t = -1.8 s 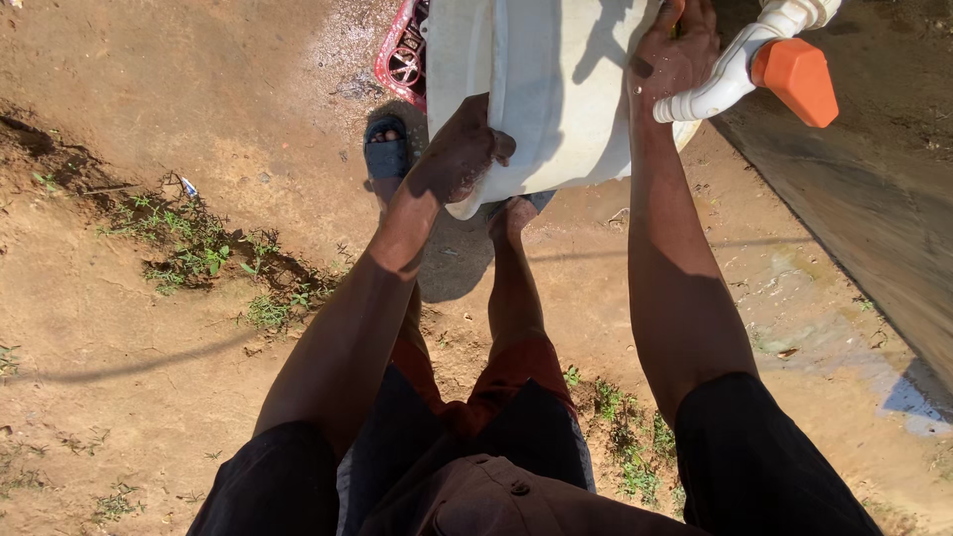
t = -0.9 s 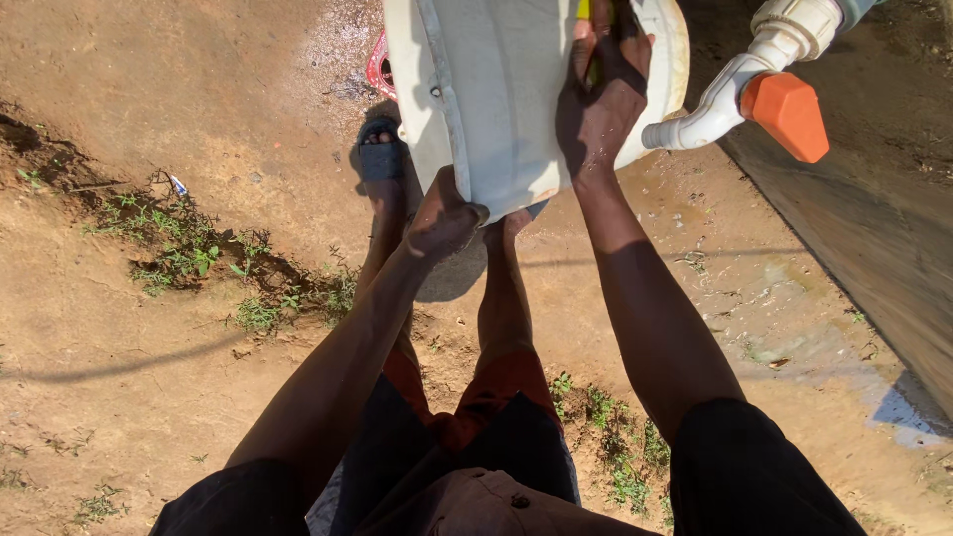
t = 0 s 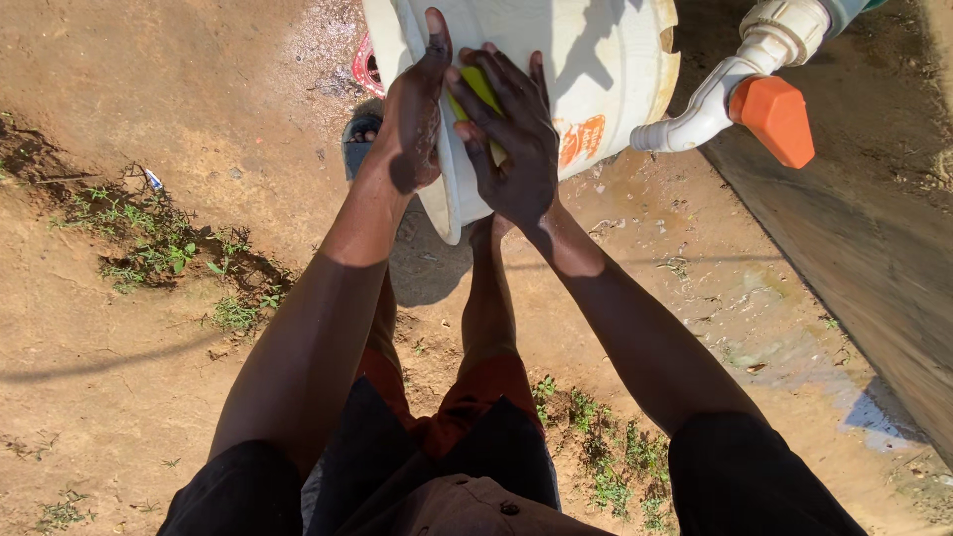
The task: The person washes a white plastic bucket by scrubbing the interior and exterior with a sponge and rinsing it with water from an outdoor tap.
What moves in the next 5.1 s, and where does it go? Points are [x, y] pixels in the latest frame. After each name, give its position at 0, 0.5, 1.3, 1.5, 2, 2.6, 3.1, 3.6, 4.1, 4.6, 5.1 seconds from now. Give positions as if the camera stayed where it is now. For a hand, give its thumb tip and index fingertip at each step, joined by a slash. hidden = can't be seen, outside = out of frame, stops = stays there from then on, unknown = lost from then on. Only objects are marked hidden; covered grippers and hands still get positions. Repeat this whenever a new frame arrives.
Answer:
white plastic bucket: [521, 86] [513, 93] [512, 79] [489, 90] [496, 98] [477, 92] [527, 102] [537, 101] [532, 96] [536, 90] [497, 109]
yellow scrub brush: [479, 104] [478, 150] [470, 93] [643, 24] [628, 43] [611, 54] [648, 30] [587, 50] [523, 107] [460, 132] [561, 83]
left hand: [429, 19]/[485, 41] [453, 175]/[458, 163] [443, 168]/[454, 153] [425, 165]/[432, 137] [427, 45]/[454, 55] [430, 200]/[435, 178] [496, 113]/[493, 121] [462, 34]/[472, 27] [451, 17]/[461, 55] [443, 182]/[464, 159] [405, 134]/[413, 107]
right hand: [505, 92]/[508, 53] [490, 152]/[478, 119] [491, 100]/[486, 60] [612, 32]/outside [581, 61]/[597, 15] [583, 52]/[606, 7] [596, 50]/[601, 16] [571, 95]/[583, 53] [536, 116]/[539, 63] [471, 148]/[478, 109] [544, 107]/[546, 65]

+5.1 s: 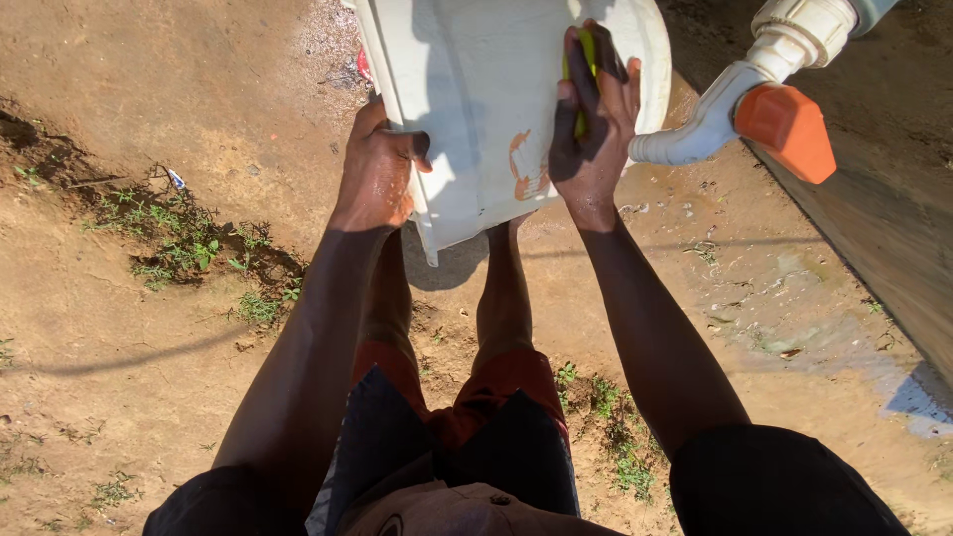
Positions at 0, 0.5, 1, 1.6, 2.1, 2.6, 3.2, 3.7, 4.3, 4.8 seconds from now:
white plastic bucket: [514, 101] [505, 97] [505, 89] [494, 95] [519, 85] [538, 86] [538, 86] [526, 80] [449, 107] [493, 110]
yellow scrub brush: [581, 71] [502, 59] [564, 62] [622, 27] [640, 22] [632, 35] [625, 49] [551, 46] [484, 98] [668, 108]
left hand: [420, 131]/[428, 102] [401, 44]/[406, 21] [434, 198]/[440, 183] [451, 108]/[465, 95] outside/[437, 6] outside/[467, 11] [476, 159]/[485, 115] [458, 94]/[442, 53] outside [551, 231]/[616, 128]
right hand: [563, 98]/[564, 54] [492, 86]/[485, 37] [547, 92]/[544, 50] [578, 50]/[593, 9] [603, 40]/outside unknown

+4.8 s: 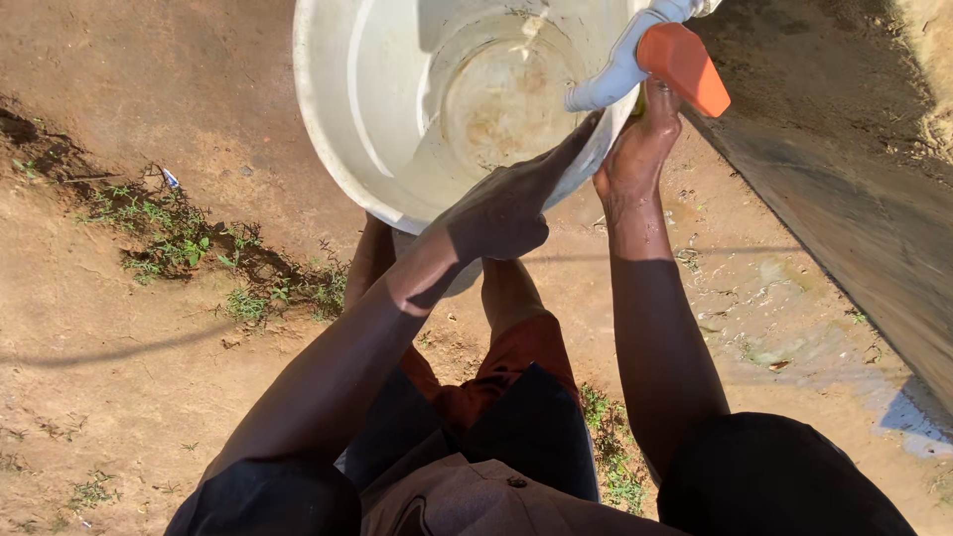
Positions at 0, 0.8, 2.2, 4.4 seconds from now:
white plastic bucket: [469, 97] hidden [539, 151] [532, 127]
yellow scrub brush: [640, 98] [720, 86] [465, 4] hidden
right hand: [646, 83]/[639, 61] [686, 63]/[724, 28] [462, 3]/outside unknown

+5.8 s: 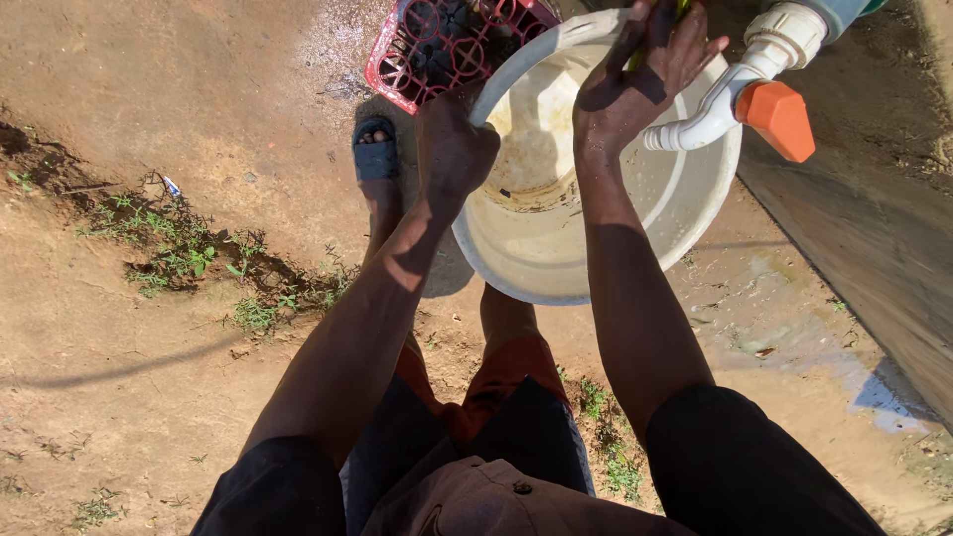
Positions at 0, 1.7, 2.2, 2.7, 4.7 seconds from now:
white plastic bucket: [593, 156] [551, 165] [543, 167] [558, 147] [550, 173]
yellow scrub brush: [655, 30] [662, 50] [677, 48] [430, 44] [656, 52]
left hand: [476, 128]/[488, 80] [427, 138]/[436, 95] [410, 162]/[419, 133] [450, 111]/[424, 87] [451, 122]/[465, 82]
right hand: [623, 22]/outside [618, 24]/[623, 11] [634, 32]/[641, 18] [383, 62]/[388, 31] [650, 21]/[674, 1]

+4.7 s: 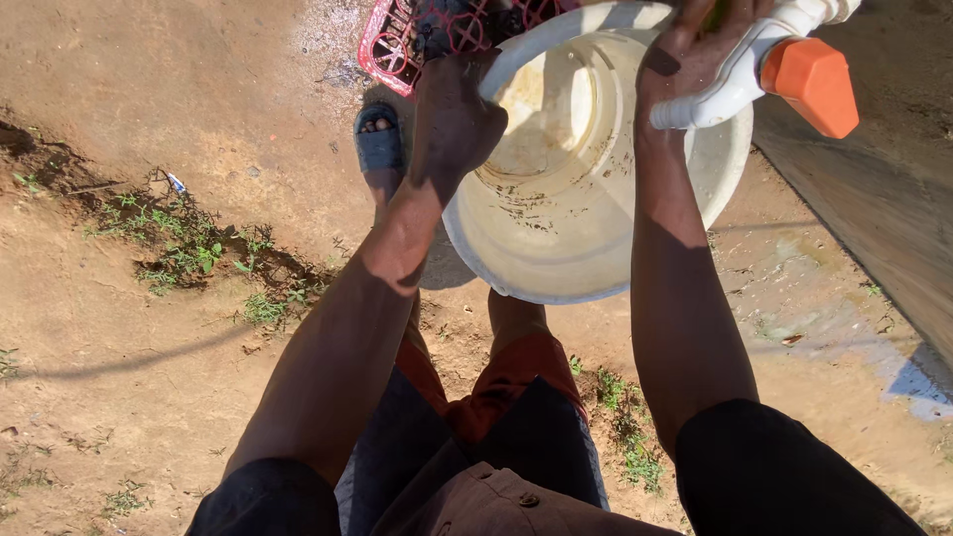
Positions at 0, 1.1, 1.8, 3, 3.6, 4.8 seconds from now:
white plastic bucket: [593, 152] [599, 143] [578, 140] [591, 140] [606, 137] [637, 260]
yellow scrub brush: [715, 15] [673, 25] [637, 15] hidden [699, 4] [598, 243]
left hand: [489, 102]/[504, 58] [488, 157]/[462, 138] [448, 109]/[453, 73] [451, 50]/[461, 12] [421, 153]/[425, 113] [448, 118]/[436, 82]
right hand: outside [680, 1]/outside [582, 12]/outside [505, 9]/outside outside [585, 254]/[592, 241]

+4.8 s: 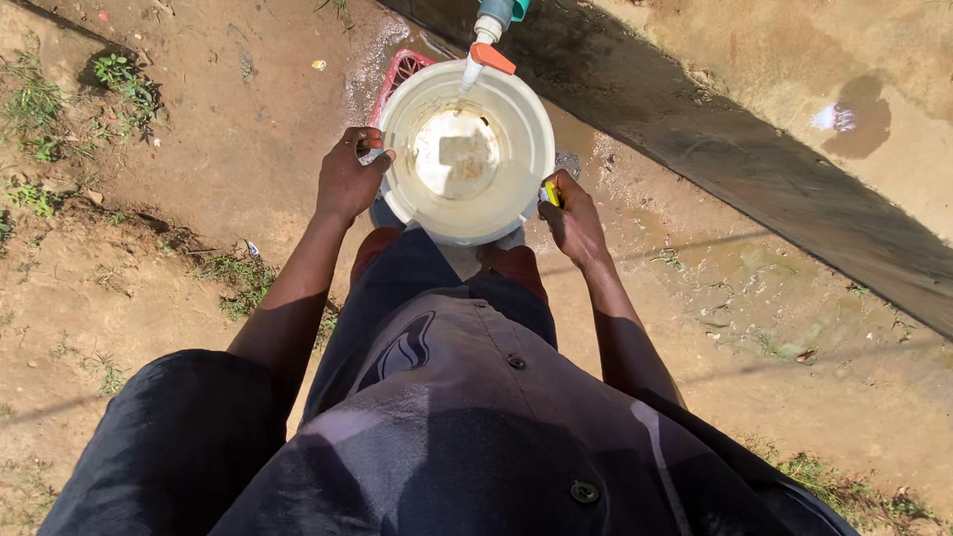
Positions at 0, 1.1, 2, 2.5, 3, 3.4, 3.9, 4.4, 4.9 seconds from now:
white plastic bucket: [465, 152] [504, 112] [467, 75] [467, 75] [467, 75] [503, 104] [533, 73] stops
yellow scrub brush: [549, 194] [532, 158] [655, 62] [732, 3] [677, 67] [603, 97] [553, 90] [511, 109] [505, 80]
orange tap handle: [493, 58] [493, 58] [493, 58] [493, 58] [493, 58] [493, 58] [493, 58] outside outside
left hand: [390, 156]/[375, 139] [411, 127]/[404, 113] [341, 114]/[274, 73] [413, 137]/[377, 109] [396, 132]/[386, 109] [399, 97]/[382, 65] [495, 110]/[450, 77] outside [627, 13]/[603, 19]
right hand: [542, 207]/[546, 195] [534, 144]/[528, 131] unknown

